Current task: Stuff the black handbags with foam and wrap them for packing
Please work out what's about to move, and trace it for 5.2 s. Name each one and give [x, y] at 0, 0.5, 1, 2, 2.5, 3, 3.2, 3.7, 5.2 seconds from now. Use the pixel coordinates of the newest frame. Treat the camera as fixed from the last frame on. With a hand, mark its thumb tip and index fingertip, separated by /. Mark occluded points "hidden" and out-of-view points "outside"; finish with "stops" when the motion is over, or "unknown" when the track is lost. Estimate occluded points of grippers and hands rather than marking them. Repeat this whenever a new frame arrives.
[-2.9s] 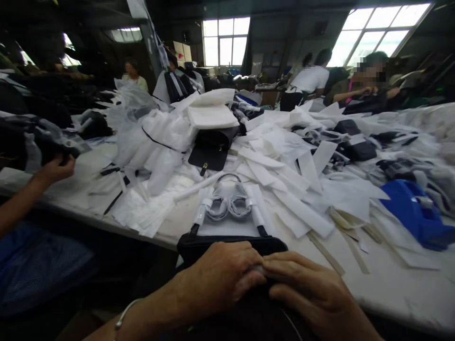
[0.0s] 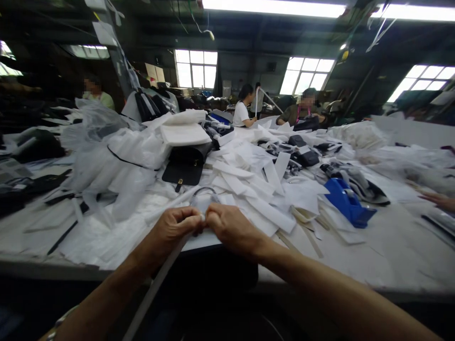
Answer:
long white foam tube: [167, 267] [147, 223] [146, 228] [147, 237] [151, 229] [147, 234] [148, 236] [111, 254] outside
left hand: [199, 217]/[194, 230] [186, 171]/[189, 175] [192, 186]/[190, 190] [194, 194]/[193, 193] [195, 196]/[196, 197] [194, 197]/[195, 196] [194, 193]/[194, 193] [158, 174]/[170, 170] [188, 285]/[196, 275]
right hand: [211, 210]/[211, 220] [208, 149]/[210, 150] [204, 183]/[208, 183] [212, 195]/[214, 196] [204, 189]/[204, 193] [205, 190]/[205, 193] [214, 190]/[213, 187] [166, 189]/[173, 181] [233, 193]/[227, 219]

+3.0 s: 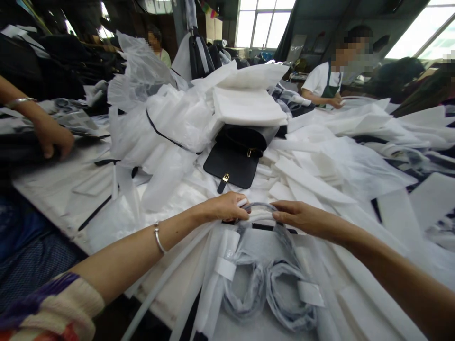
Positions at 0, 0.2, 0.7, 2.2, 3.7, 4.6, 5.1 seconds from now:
long white foam tube: [174, 263] [174, 264] outside hidden hidden hidden outside
left hand: [249, 219]/[249, 214] [252, 214]/[249, 210] [211, 229]/[235, 193] unknown
right hand: [271, 215]/[265, 213] [284, 217]/[280, 207] unknown

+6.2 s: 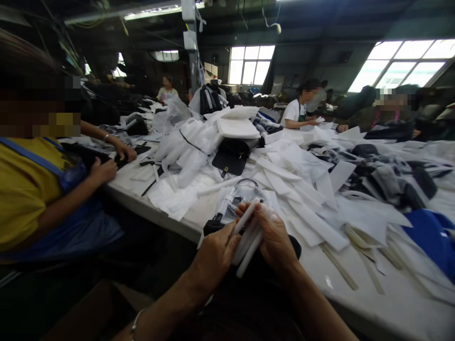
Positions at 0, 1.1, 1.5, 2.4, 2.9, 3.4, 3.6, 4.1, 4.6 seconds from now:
long white foam tube: [242, 223] [235, 232] [234, 227] [222, 271] [238, 228] [237, 234] [233, 232] [233, 235] [198, 287]
bunch of short white foam tubes: [250, 244] [258, 227] [256, 231] [248, 243] [247, 239] [248, 236] [249, 233] [259, 226] [253, 230]
left hand: [241, 236]/[247, 221] [232, 239]/[235, 228] [229, 232]/[233, 233] [245, 212]/[248, 201] [237, 236]/[244, 218] [235, 237]/[242, 224] [235, 236]/[241, 223] [232, 243]/[234, 231] [218, 223]/[222, 229]
right hand: [258, 203]/[251, 204] [276, 197]/[273, 197] [278, 195]/[274, 200] [246, 217]/[243, 214] [248, 216]/[244, 211] [243, 216]/[240, 207] [252, 206]/[250, 203] [272, 198]/[270, 196] [270, 199]/[269, 200]

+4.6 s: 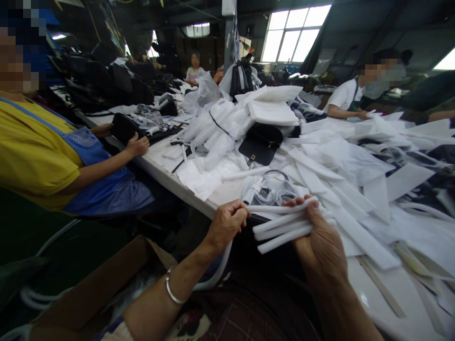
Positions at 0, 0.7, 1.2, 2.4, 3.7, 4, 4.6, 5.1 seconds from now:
long white foam tube: [222, 265] [229, 261] [260, 218] [264, 225] [218, 241] [238, 233] [247, 239] [251, 233]
bunch of short white foam tubes: [284, 225] [265, 234] [271, 230] [294, 225] [274, 235] [260, 233] [283, 222] [292, 220]
left hand: [245, 210]/[248, 217] [265, 201]/[275, 194] [260, 218]/[256, 210] [274, 231]/[273, 222] [237, 188]/[240, 188] [255, 200]/[262, 197] [265, 246]/[261, 224] [263, 232]/[264, 231]
right hand: [311, 196]/[309, 197] [269, 204]/[270, 199] [270, 206]/[267, 198] [317, 193]/[313, 194] [283, 205]/[280, 200] [257, 209]/[259, 199] [295, 188]/[297, 190] [307, 191]/[311, 193]

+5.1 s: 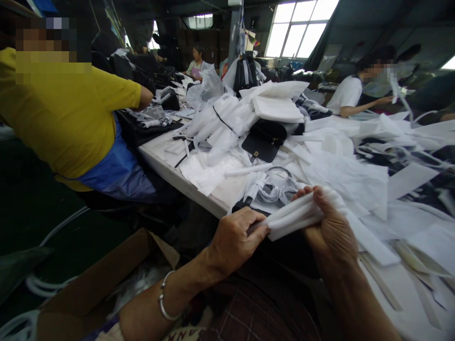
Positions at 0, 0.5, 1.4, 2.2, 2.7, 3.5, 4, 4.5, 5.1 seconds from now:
long white foam tube: [256, 227] [216, 256] [236, 256] [272, 224] [263, 221] [233, 257] [237, 254] [271, 229] [267, 224]
bunch of short white foam tubes: [297, 215] [288, 220] [270, 240] [304, 227] [304, 226] [275, 232] [284, 230] [307, 224] [306, 221]
left hand: [269, 227]/[269, 225] [246, 199]/[247, 204] [275, 199]/[276, 186] [280, 228]/[280, 225] [269, 220]/[275, 221] [273, 196]/[282, 197] [269, 204]/[276, 194] [284, 234]/[285, 229] [280, 222]/[281, 222]
right hand: [314, 187]/[317, 189] [314, 196]/[314, 196] [264, 214]/[264, 201] [321, 194]/[323, 191] [323, 194]/[324, 193] [270, 208]/[273, 197] [285, 202]/[287, 195] [326, 192]/[330, 191] [325, 188]/[329, 192]

